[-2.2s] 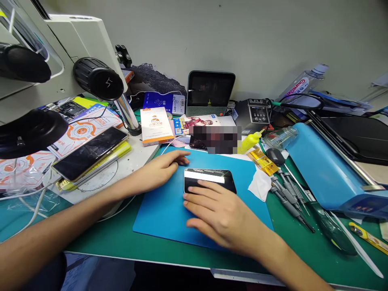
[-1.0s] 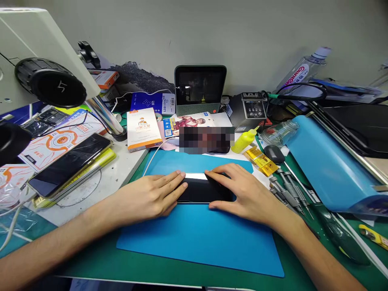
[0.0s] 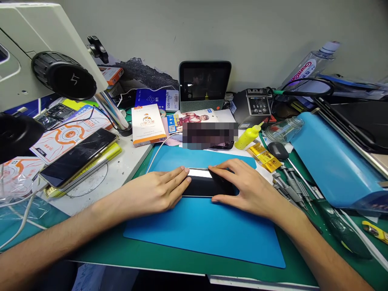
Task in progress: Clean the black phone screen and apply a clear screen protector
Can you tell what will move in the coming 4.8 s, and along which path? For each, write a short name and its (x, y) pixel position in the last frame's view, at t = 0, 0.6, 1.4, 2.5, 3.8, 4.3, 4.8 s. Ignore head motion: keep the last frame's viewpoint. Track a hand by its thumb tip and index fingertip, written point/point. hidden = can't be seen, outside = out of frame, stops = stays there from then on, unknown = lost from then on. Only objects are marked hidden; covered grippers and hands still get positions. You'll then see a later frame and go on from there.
left hand: (178, 191)/(189, 180) (173, 188)/(188, 181) stops

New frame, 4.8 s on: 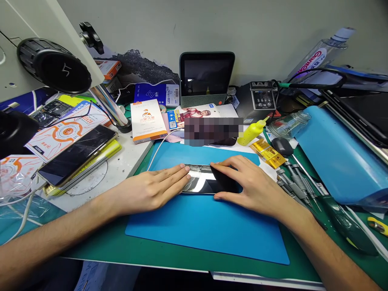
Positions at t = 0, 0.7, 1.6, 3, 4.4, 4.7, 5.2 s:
clear screen protector: (208, 179) (208, 179) (209, 179) (211, 172) (164, 171) (167, 165) (182, 161)
left hand: (172, 186)/(188, 178) (171, 184)/(189, 179) (173, 185)/(189, 178) (179, 193)/(198, 172) (172, 173)/(157, 126) (168, 168)/(164, 130) (177, 165)/(177, 127)

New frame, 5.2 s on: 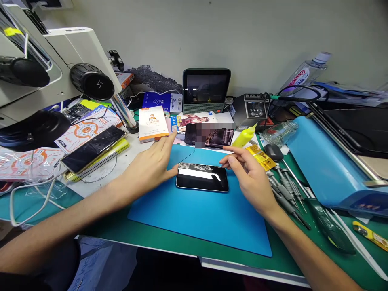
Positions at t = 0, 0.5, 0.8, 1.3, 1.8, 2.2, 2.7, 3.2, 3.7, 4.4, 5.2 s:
clear screen protector: (180, 158) (170, 158) (170, 158) (173, 152) stops
white cleaning cloth: (254, 178) (254, 178) (254, 178) (257, 178) (231, 190) (224, 185) (221, 169) (223, 182) (222, 178) (217, 182) (211, 178)
left hand: (175, 163)/(177, 129) (171, 165)/(165, 134) (174, 165)/(165, 139) (186, 189)/(191, 159) (187, 190)/(190, 165) stops
right hand: (229, 156)/(223, 147) (230, 156)/(224, 146) (248, 147)/(240, 146) (258, 176)/(259, 170) (237, 194)/(232, 187) (224, 211)/(224, 184) (218, 187)/(217, 166) (215, 213)/(222, 181) (213, 208)/(220, 178) (209, 213)/(217, 182) (200, 206)/(211, 177)

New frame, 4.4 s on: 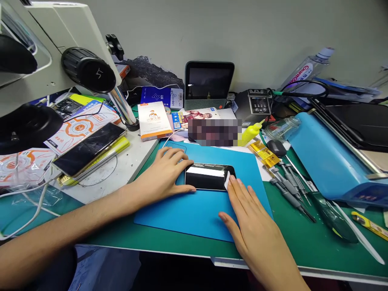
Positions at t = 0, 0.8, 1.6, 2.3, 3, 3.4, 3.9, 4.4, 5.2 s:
white cleaning cloth: (228, 180) (222, 177) (212, 164) (208, 164) (201, 174) (194, 164) (188, 164) (184, 168) (189, 170)
left hand: (195, 190)/(194, 163) (195, 190)/(194, 163) (195, 189)/(194, 163) (196, 189)/(194, 164) (195, 189)/(193, 163) (193, 186)/(193, 160) (179, 153)/(190, 145) (179, 154)/(188, 154) (178, 152)/(178, 161)
right hand: (219, 212)/(226, 181) (211, 206)/(219, 176) (199, 188)/(208, 163) (197, 188)/(206, 162) (190, 203)/(200, 174) (183, 187)/(193, 162) (173, 187)/(187, 160) (168, 192)/(183, 163) (176, 196)/(188, 168)

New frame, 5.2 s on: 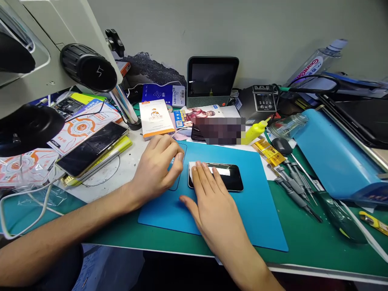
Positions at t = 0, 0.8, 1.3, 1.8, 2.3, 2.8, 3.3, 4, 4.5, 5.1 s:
clear screen protector: (174, 168) (174, 168) (174, 168) (174, 168) (174, 168) (174, 168) (176, 166) (173, 165) (193, 178) (218, 202)
white cleaning cloth: (193, 170) (206, 170) (218, 177) (230, 188) (234, 184) (233, 185) (244, 187) (255, 181) stops
left hand: (182, 153)/(182, 161) (181, 153)/(182, 162) (181, 153)/(181, 161) (183, 153)/(182, 161) (184, 154)/(183, 163) (178, 159)/(170, 167) (183, 181)/(168, 175) (166, 180)/(165, 162) (188, 196)/(179, 156) (226, 248)/(199, 170)
right hand: (180, 197)/(192, 167) (197, 192)/(203, 165) (208, 197)/(215, 168) (221, 198)/(228, 170) (230, 197)/(234, 170) (241, 189)/(237, 170) (252, 184)/(246, 179) (264, 182)/(273, 158) (251, 198)/(244, 177) (223, 247)/(231, 185)

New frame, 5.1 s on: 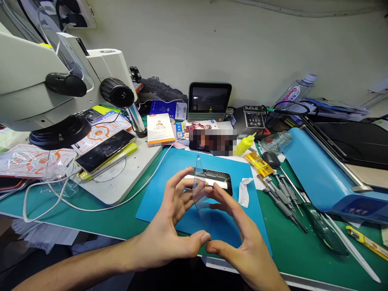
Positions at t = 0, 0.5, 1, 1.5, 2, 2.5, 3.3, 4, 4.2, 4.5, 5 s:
clear screen protector: (202, 194) (226, 188) (212, 177) (209, 177) (208, 178) stops
left hand: (207, 232)/(189, 168) (200, 218)/(195, 159) (192, 194)/(193, 147) (189, 191)/(193, 155) (190, 189)/(190, 162) (188, 187)/(190, 166) stops
right hand: (206, 236)/(216, 185) (227, 215)/(237, 179) (237, 196)/(243, 166) (232, 188)/(232, 161) (230, 188)/(230, 164) (230, 192)/(229, 166) stops

